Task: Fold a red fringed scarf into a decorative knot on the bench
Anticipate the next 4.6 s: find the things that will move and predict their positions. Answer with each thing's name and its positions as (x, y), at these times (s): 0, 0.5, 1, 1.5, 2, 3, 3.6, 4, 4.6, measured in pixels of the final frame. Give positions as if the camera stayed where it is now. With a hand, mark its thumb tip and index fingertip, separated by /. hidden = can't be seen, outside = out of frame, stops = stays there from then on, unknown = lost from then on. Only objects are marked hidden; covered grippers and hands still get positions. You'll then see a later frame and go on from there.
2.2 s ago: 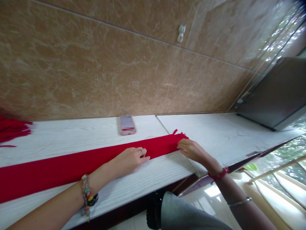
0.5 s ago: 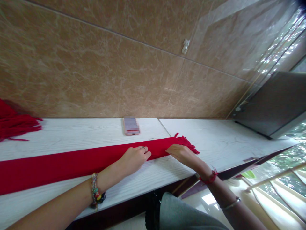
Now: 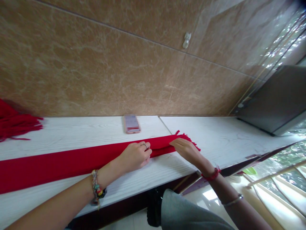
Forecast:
long red fringed scarf: (96, 158) (95, 158) (94, 158) (94, 159) (94, 159) (96, 157) (95, 158) (93, 157) (64, 164)
left hand: (147, 156)/(147, 156) (146, 154)/(149, 156) (148, 155)/(148, 156) (148, 156)/(149, 156) (148, 155)/(150, 155) (151, 163)/(160, 154) (156, 163)/(160, 156) (146, 170)/(153, 158) (112, 175)/(121, 162)
right hand: (173, 147)/(168, 146) (174, 149)/(170, 150) (173, 150)/(171, 153) (165, 153)/(163, 154) (167, 150)/(165, 153) (183, 146)/(182, 150) (163, 140)/(159, 137) (167, 143)/(163, 136) (144, 154)/(138, 144)

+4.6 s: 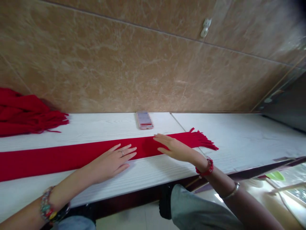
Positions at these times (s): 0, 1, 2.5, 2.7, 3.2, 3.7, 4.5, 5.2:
long red fringed scarf: (91, 153) (68, 159) (65, 160) (61, 161) (53, 161) (109, 151) (99, 153) (84, 159)
left hand: (130, 165)/(138, 155) (115, 158)/(119, 158) (111, 177)/(119, 160) (107, 168)/(112, 150) (96, 161)/(99, 147) (101, 156)/(98, 151) (157, 154)/(156, 140) (68, 180)/(73, 159)
right hand: (159, 149)/(153, 139) (138, 156)/(141, 159) (144, 163)/(135, 157) (125, 151)/(123, 139) (133, 153)/(129, 142) (189, 143)/(183, 136) (195, 139)/(190, 132) (107, 158)/(104, 146)

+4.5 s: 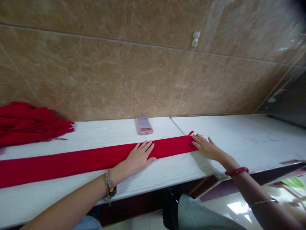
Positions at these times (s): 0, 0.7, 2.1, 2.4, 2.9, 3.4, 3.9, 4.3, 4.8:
long red fringed scarf: (100, 158) (86, 164) (56, 172) (52, 173) (93, 163) (95, 159) (102, 156) (91, 158) (108, 159)
left hand: (156, 159)/(154, 145) (72, 185)/(76, 165) outside (25, 170)/(36, 155) (53, 176)/(61, 164) (144, 155)/(143, 144) (150, 155)/(149, 144) (140, 156)/(140, 144) (104, 159)/(108, 148)
right hand: (194, 143)/(189, 136) (108, 163)/(105, 152) (64, 182)/(65, 167) (61, 182)/(63, 166) (127, 163)/(124, 151) (166, 149)/(161, 143) (187, 135)/(186, 128) (160, 146)/(158, 140) (166, 143)/(166, 143)

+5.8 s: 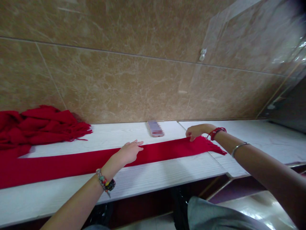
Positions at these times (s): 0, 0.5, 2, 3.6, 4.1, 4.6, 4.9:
long red fringed scarf: (110, 158) (98, 161) (124, 149) (132, 145) (140, 145) (138, 146) (142, 144)
left hand: (134, 153)/(145, 151) (143, 143)/(145, 147) (107, 134)/(112, 136) (70, 129)/(72, 131) unknown
right hand: (193, 141)/(190, 141) (157, 143)/(158, 145) (144, 149)/(142, 146) (192, 139)/(189, 142) (203, 140)/(199, 136) (199, 137)/(198, 135) (197, 133)/(193, 130)

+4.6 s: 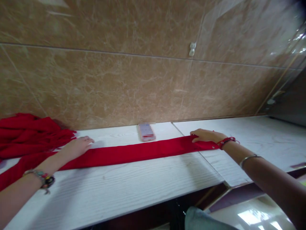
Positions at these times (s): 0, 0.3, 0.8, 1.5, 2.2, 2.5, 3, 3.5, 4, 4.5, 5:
long red fringed scarf: (124, 154) (130, 151) (124, 150) (139, 146) (143, 143) stops
left hand: (91, 144)/(94, 143) (128, 151)/(133, 144) (153, 149)/(157, 142) (166, 151)/(173, 146) (163, 145)/(166, 146) (160, 144)/(165, 145) (164, 148)/(166, 149) (162, 147)/(166, 148) (163, 150)/(171, 145) (162, 150)/(172, 148) (160, 150)/(173, 149)
right hand: (192, 140)/(192, 138) (191, 135)/(188, 132) (190, 135)/(186, 130) (204, 130)/(201, 124) (193, 142)/(188, 142) (193, 141)/(189, 142) (193, 143)/(190, 144) (198, 141)/(196, 144) (206, 142)/(199, 142) (214, 143)/(213, 146) (216, 139)/(217, 143)

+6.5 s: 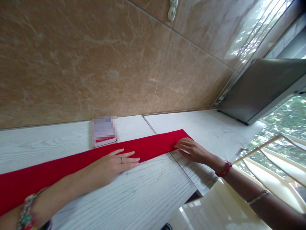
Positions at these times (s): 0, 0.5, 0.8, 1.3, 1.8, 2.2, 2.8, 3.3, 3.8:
long red fringed scarf: (86, 161) (79, 162) (55, 174) outside outside outside outside outside outside
left hand: (121, 167)/(140, 166) (122, 169)/(140, 167) (114, 179)/(127, 163) (60, 197)/(83, 180) (40, 200)/(66, 185) (27, 199)/(57, 186) (19, 203)/(63, 186) (27, 202)/(63, 181) (9, 211)/(63, 190)
right hand: (179, 150)/(173, 149) (160, 162)/(150, 152) (161, 167)/(151, 152) (117, 180)/(108, 172) (119, 178)/(113, 170) (97, 180)/(93, 175) (109, 179)/(96, 178) (100, 179)/(89, 176) (107, 182)/(91, 182)

